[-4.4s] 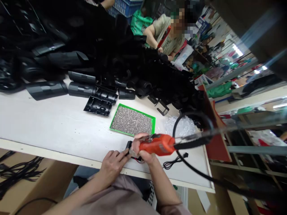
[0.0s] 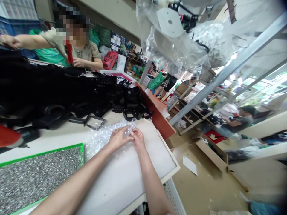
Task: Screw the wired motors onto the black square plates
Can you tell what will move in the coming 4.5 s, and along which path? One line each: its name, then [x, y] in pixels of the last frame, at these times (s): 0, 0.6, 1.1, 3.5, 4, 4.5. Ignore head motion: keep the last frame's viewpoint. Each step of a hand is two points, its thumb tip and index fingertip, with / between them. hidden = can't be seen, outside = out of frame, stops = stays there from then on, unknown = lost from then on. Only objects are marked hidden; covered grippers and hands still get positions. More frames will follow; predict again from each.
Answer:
plastic bag of clear lenses: [110, 137] [111, 137] [108, 133] [113, 125] [113, 125] hidden
small clear lens: hidden hidden [139, 128] [62, 202] hidden hidden
left hand: [131, 136]/[130, 126] [117, 128]/[120, 123] [113, 124]/[113, 114] outside/[45, 195] unknown
right hand: [131, 132]/[133, 132] [122, 127]/[124, 122] [140, 127]/[139, 126] outside/[56, 210] [152, 198]/[153, 188] [164, 198]/[172, 191]

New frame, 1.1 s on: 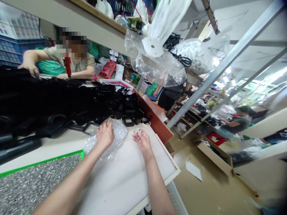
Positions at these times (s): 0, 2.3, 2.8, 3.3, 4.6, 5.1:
plastic bag of clear lenses: [108, 139] [113, 131] [113, 131] hidden hidden hidden
small clear lens: [137, 133] [63, 208] hidden hidden hidden hidden
left hand: [112, 129]/[112, 120] outside/[46, 203] unknown
right hand: [138, 131]/[137, 131] outside [154, 204]/[154, 193] [168, 207]/[176, 198] [173, 206]/[172, 203] unknown

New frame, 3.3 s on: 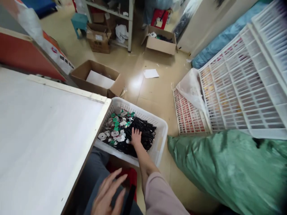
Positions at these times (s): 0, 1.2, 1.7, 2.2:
bundle of wired motors with black cords: [126, 137] [127, 134] [126, 140] [124, 147]
right hand: [130, 142]/[133, 128] [129, 143]/[129, 140] unknown

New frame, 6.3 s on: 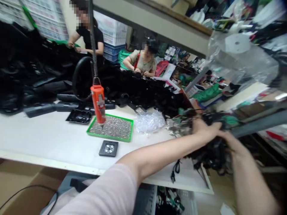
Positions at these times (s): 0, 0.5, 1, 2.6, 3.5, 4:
wired motor with white disc and cord: hidden hidden hidden hidden [178, 127] [183, 131]
bundle of wired motors with black cords: [206, 137] [177, 150] [184, 153] [187, 158] stops
right hand: [208, 129]/[204, 126] [178, 162]/[177, 154] [194, 154]/[197, 147] unknown

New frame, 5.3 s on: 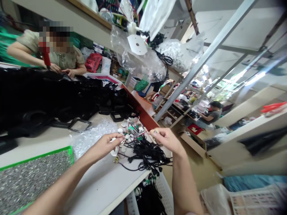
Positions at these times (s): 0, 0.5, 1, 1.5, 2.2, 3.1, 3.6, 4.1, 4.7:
wired motor with white disc and cord: [128, 140] [97, 185] [78, 206] outside outside outside outside [64, 214] outside
left hand: [123, 139]/[124, 142] [100, 209]/[106, 187] [74, 193]/[72, 203] outside outside outside outside outside outside
right hand: [150, 134]/[153, 141] [101, 184]/[105, 188] [101, 204]/[103, 185] outside outside outside outside outside/[67, 205] outside

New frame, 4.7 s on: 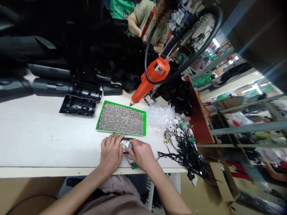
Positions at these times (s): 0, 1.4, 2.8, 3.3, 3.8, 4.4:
orange electric screwdriver: [150, 79] [154, 107] [180, 141] [158, 138] [168, 139] [170, 123]
left hand: [120, 145]/[124, 135] [120, 118]/[123, 118] [127, 146]/[130, 139] [128, 145]/[129, 140] [129, 143]/[130, 137] [126, 124]/[124, 127]
right hand: [128, 148]/[130, 145] [137, 117]/[131, 100] [175, 143]/[166, 125] [150, 140]/[146, 128] [161, 139]/[154, 120] [159, 125]/[153, 107]

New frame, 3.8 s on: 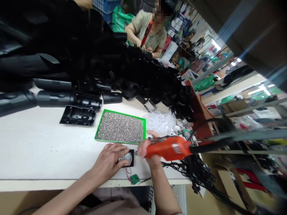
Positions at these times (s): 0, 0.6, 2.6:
orange electric screwdriver: [168, 148] [170, 132] hidden
black square plate: [126, 158] [124, 157] [118, 161]
wired motor with white disc and cord: [127, 158] [126, 157] [121, 161]
left hand: [128, 152]/[130, 145] [125, 133]/[124, 136] [123, 163]/[123, 150]
right hand: [158, 152]/[152, 130] [155, 138]/[151, 117] unknown

